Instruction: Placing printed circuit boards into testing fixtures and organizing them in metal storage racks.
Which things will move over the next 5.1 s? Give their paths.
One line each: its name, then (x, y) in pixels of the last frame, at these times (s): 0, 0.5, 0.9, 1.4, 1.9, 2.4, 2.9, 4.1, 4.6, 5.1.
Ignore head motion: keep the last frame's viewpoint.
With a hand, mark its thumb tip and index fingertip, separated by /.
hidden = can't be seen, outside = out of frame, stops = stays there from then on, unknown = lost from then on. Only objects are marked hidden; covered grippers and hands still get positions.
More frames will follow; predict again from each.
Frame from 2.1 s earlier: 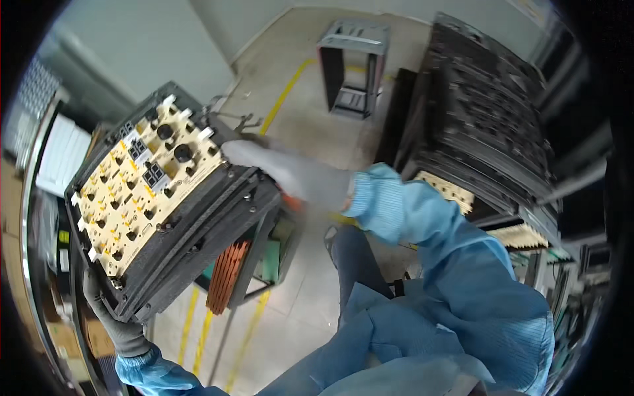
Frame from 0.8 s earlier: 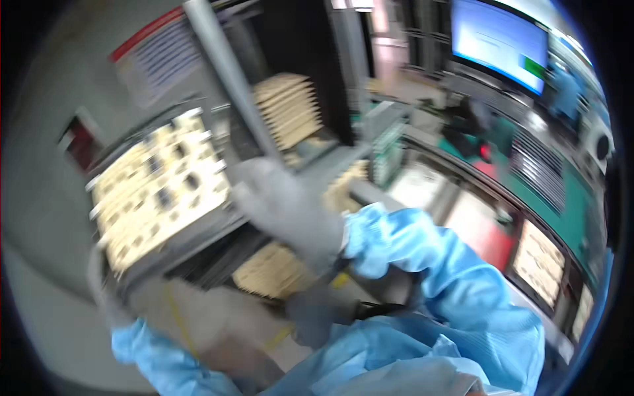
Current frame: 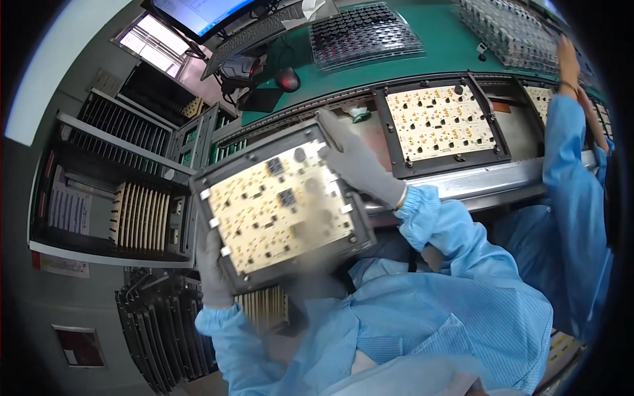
black fixture with assembled circuit board: (279, 206) (313, 146) (322, 142) (325, 146) (325, 143) (316, 144) (321, 148) (322, 139) stops
black perforated board fixture: hidden hidden hidden hidden hidden hidden (137, 281) (166, 216) (215, 184) (256, 175)
left hand: (212, 234)/(220, 216) (256, 158)/(266, 148) (274, 156)/(280, 146) (284, 158)/(282, 142) (287, 154)/(291, 136) (251, 155)/(254, 150) (99, 281)/(94, 284) (141, 269)/(134, 258) (175, 213)/(173, 200) (209, 187)/(216, 180)
right hand: (321, 152)/(322, 114) (351, 159)/(358, 115) (370, 140)/(366, 110) (365, 132)/(364, 111) (319, 144)/(314, 126) (317, 147)/(314, 131) (310, 138)/(309, 124) (194, 191)/(188, 180) (264, 187)/(256, 195) (262, 143)/(278, 119)

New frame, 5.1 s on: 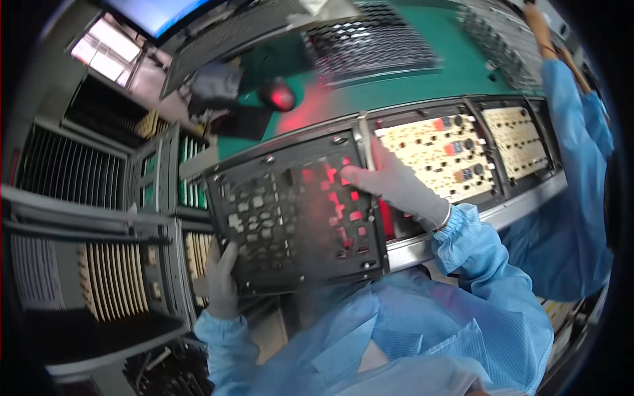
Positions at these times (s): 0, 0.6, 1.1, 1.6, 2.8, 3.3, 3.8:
cream printed circuit board: hidden hidden hidden hidden (111, 269) (283, 185) (308, 152)
left hand: (231, 249)/(234, 232) (241, 224)/(242, 214) (251, 223)/(256, 209) (139, 229)/(143, 226) (126, 287)/(122, 288) (293, 236)/(291, 228) (276, 217)/(256, 198)
right hand: (346, 170)/(349, 127) (344, 157)/(362, 127) (357, 157)/(364, 115) (358, 158)/(359, 124) (321, 237)/(305, 220) (309, 219)/(305, 198) (368, 162)/(341, 152)

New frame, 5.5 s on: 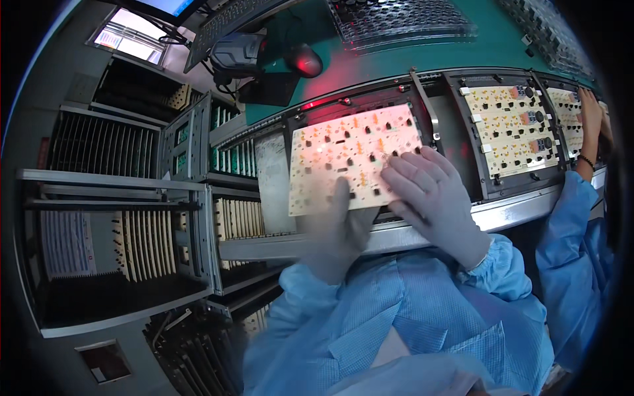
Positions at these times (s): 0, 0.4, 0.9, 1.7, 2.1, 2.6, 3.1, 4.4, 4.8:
cream printed circuit board: (357, 160) (362, 152) (365, 154) (385, 151) stops
left hand: (377, 202)/(367, 172) (345, 252)/(358, 223) (343, 202)/(334, 172) (323, 163)/(321, 160) (324, 110)/(309, 110) (322, 106)/(317, 100) (322, 114)/(320, 110) (344, 200)/(349, 195) (347, 199)/(354, 191)
right hand: (396, 204)/(390, 170) (403, 192)/(396, 164) (423, 183)/(421, 154) (416, 101)/(417, 80) (405, 89)/(413, 82) (410, 85)/(429, 86) (406, 94)/(412, 94) (465, 186)/(466, 175) (467, 181)/(463, 176)

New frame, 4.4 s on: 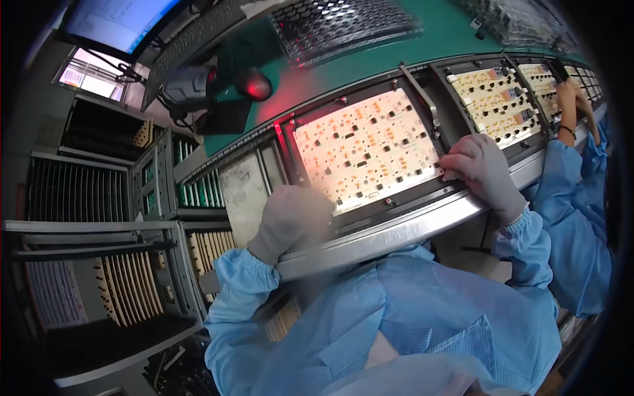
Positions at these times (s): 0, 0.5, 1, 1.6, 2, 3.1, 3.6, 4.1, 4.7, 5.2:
black perforated board fixture: hidden hidden outside (182, 393) outside (198, 307) (237, 228) (248, 198) (256, 196) (265, 193)
left hand: (323, 215)/(327, 208) (326, 213)/(331, 204) (305, 242)/(299, 220) outside outside (173, 327)/(158, 314) (199, 244)/(199, 232) (213, 207)/(219, 198) (211, 200)/(207, 190) (219, 198)/(212, 188)
right hand: (449, 176)/(448, 165) (450, 171)/(445, 166) (394, 192)/(383, 183) (303, 247)/(293, 226) (266, 283)/(258, 263) (253, 232)/(224, 176) (287, 204)/(294, 144) (299, 216)/(292, 168) (308, 312)/(303, 313) (320, 269)/(299, 231)

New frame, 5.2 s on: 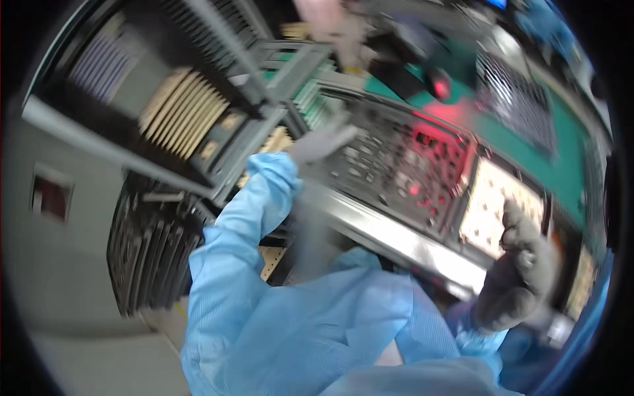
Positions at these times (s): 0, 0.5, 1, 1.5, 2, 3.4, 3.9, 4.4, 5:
cream printed circuit board: hidden hidden hidden hidden (185, 95) (419, 140) (439, 116) (408, 122) (392, 198)
left hand: (359, 131)/(349, 118) (352, 97)/(346, 95) (477, 82)/(470, 72) (244, 91)/(235, 94) (168, 99)/(167, 100) (409, 192)/(412, 182) (354, 117)/(350, 100) (370, 132)/(374, 107) (367, 196)/(378, 180)
right hand: (523, 275)/(507, 235) (473, 254)/(472, 245) (462, 257)/(462, 247) (455, 252)/(454, 244) (457, 248)/(457, 242) (422, 189)/(414, 174) (484, 137)/(467, 121) (464, 105)/(445, 101) (442, 155)/(414, 164)

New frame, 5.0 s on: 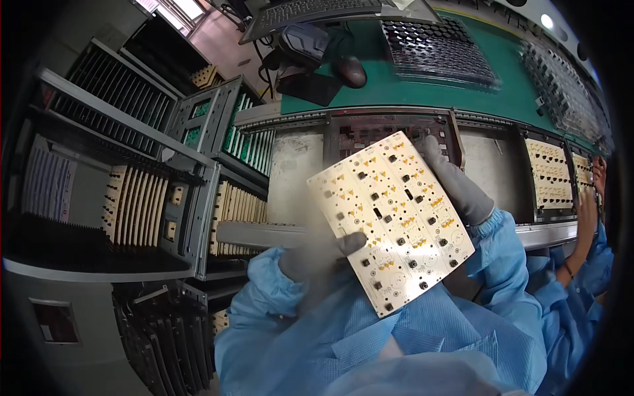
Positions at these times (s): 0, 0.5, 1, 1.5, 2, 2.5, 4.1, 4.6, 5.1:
black perforated board fixture: (391, 144) (391, 144) (391, 144) (391, 144) (391, 144) (391, 144) (433, 173) stops
cream printed circuit board: (391, 220) (402, 176) (409, 167) (416, 166) (419, 166) (425, 167) (432, 170) stops
left hand: (361, 236)/(365, 203) (409, 204)/(423, 180) (406, 266)/(422, 242) (374, 216)/(379, 186) (402, 220)/(414, 185) (419, 216)/(433, 197) (377, 215)/(376, 214) (383, 184)/(386, 177) (391, 192)/(386, 180)
right hand: (429, 139)/(398, 164) (428, 239)/(432, 189) (448, 208)/(448, 176) (461, 197)/(469, 171) (481, 199)/(479, 187) (481, 216)/(478, 204) (465, 124)/(473, 121) (441, 82)/(447, 80) (429, 47)/(430, 42)

